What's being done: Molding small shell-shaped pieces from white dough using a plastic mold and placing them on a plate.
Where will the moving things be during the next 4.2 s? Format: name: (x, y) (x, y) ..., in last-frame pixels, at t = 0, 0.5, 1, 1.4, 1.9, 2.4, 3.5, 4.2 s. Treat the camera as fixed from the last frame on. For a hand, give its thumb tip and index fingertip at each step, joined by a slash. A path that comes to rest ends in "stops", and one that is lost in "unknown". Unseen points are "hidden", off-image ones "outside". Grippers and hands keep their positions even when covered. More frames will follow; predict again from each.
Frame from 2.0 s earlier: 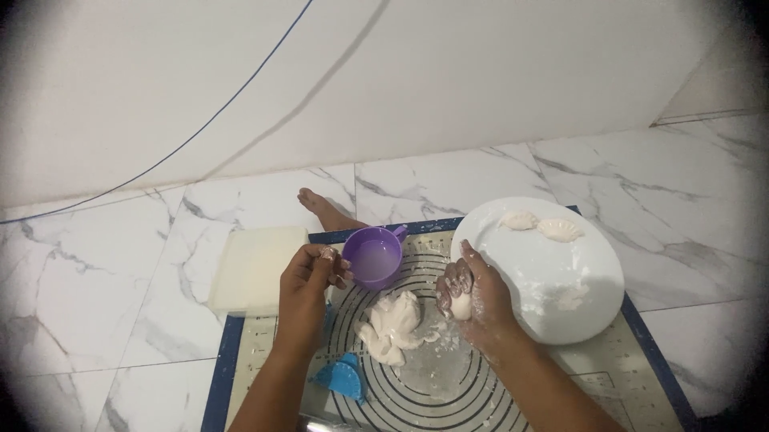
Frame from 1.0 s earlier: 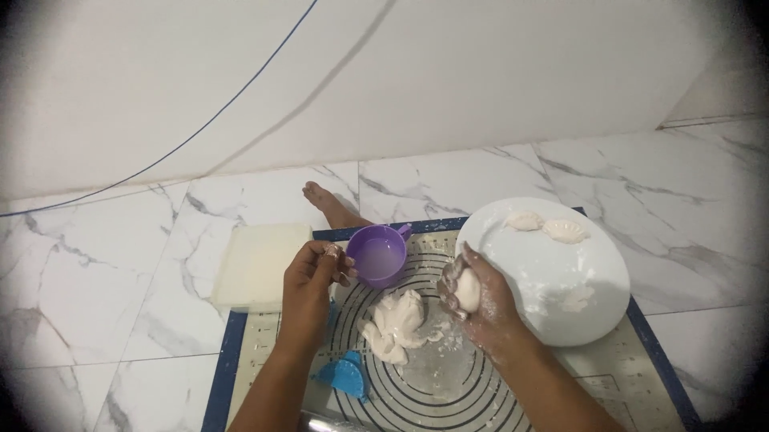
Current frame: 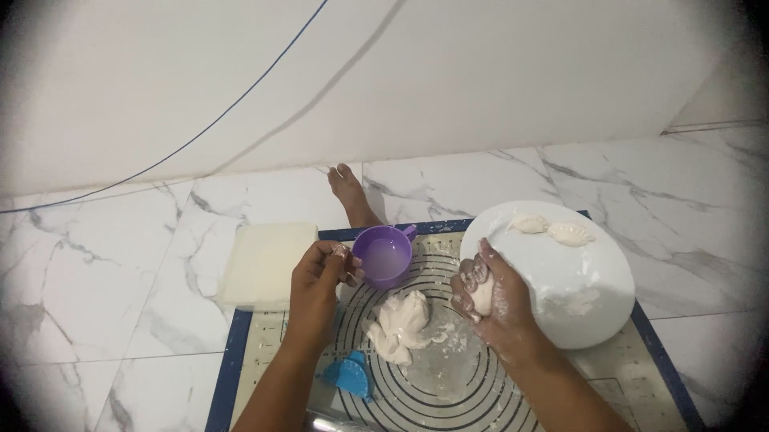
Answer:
small white dough ball: (482, 294) (458, 279) (480, 296) (469, 275) (490, 295) (467, 283) (479, 305) (474, 306)
left hand: (341, 249)/(352, 252) (340, 249)/(351, 252) (344, 258)/(353, 259) (349, 262)/(357, 264) (356, 261)/(361, 263) (359, 262)/(366, 265) (350, 258)/(357, 261) (349, 258)/(357, 261)
right hand: (488, 238)/(485, 278) (460, 268)/(454, 247) (477, 252)/(480, 272) (484, 260)/(468, 253) (487, 253)/(486, 272) (481, 265)/(463, 261) (480, 260)/(473, 288) (478, 259)/(472, 281)

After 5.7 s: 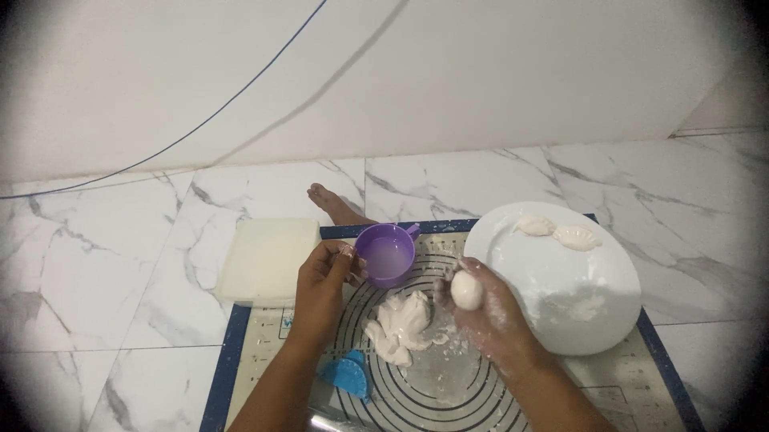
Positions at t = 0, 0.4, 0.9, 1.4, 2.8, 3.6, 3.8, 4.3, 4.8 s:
small white dough ball: (466, 290) (469, 301) (473, 307) (414, 320) (386, 283) (411, 308) (416, 303) (422, 311) (423, 305)
left hand: (347, 253)/(355, 255) (346, 252)/(355, 253) (349, 254)/(356, 255) (441, 344)/(434, 279) (393, 296)/(391, 259) (419, 327)/(417, 275) (417, 324)/(413, 262) (421, 327)/(423, 277) (417, 325)/(415, 268)
right hand: (465, 264)/(457, 263) (471, 259)/(471, 278) (477, 254)/(474, 280) (478, 263)/(420, 254) (481, 256)/(456, 256) (417, 340)/(415, 290) (416, 333)/(422, 285) (419, 337)/(418, 286) (422, 332)/(432, 277)

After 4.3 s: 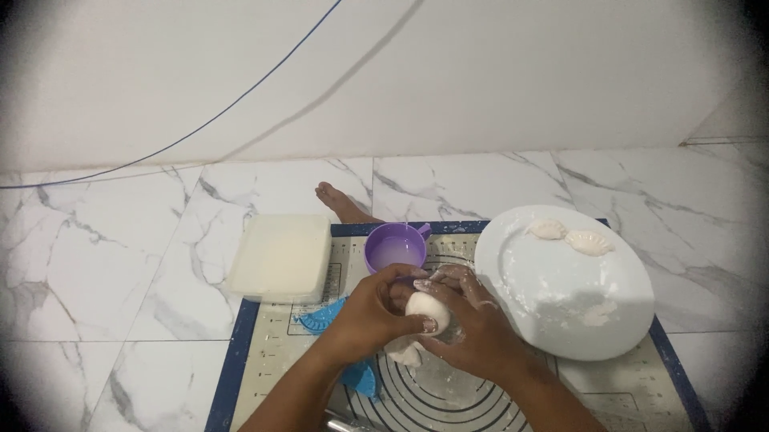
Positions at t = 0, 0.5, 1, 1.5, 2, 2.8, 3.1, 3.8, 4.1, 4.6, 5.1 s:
left hand: (427, 330)/(429, 279) (422, 328)/(421, 270) (420, 328)/(418, 267) (421, 328)/(420, 278) (420, 326)/(417, 267) (421, 330)/(420, 262) (419, 330)/(418, 261) (419, 325)/(414, 258) (417, 328)/(416, 260) (422, 325)/(420, 263) (421, 324)/(413, 258)
right hand: (423, 340)/(424, 288) (426, 334)/(437, 280) (428, 331)/(433, 285) (428, 331)/(426, 283) (426, 334)/(438, 269) (421, 343)/(422, 281) (414, 341)/(435, 273) (419, 342)/(428, 264) (417, 341)/(431, 281) stops

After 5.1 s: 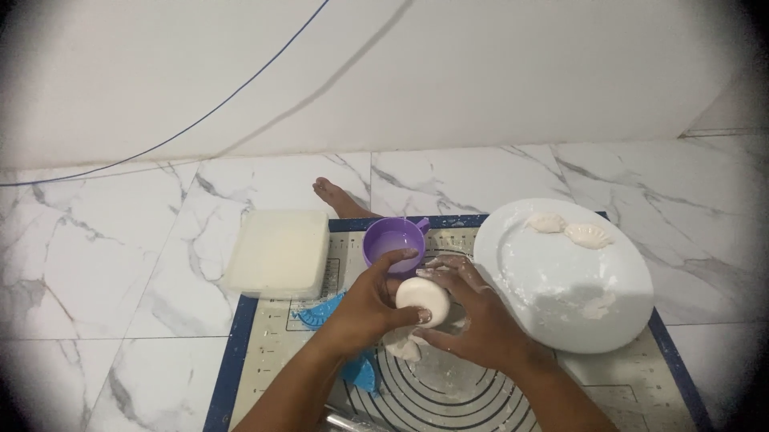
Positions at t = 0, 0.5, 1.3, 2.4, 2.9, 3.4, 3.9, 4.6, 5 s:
small white dough ball: (423, 301) (423, 304) (426, 296) (431, 304) (422, 284) (423, 289) (421, 288) (427, 298) (426, 294)
left hand: (421, 320)/(412, 254) (422, 325)/(418, 258) (422, 324)/(416, 256) (422, 330)/(417, 255) (414, 300)/(398, 249) (408, 294)/(399, 247) (407, 296)/(400, 249) (415, 301)/(412, 261) (414, 301)/(415, 283)
right hand: (421, 337)/(426, 274) (422, 337)/(423, 280) (421, 331)/(433, 259) (419, 335)/(433, 277) (434, 303)/(430, 261) (440, 294)/(428, 276) stops

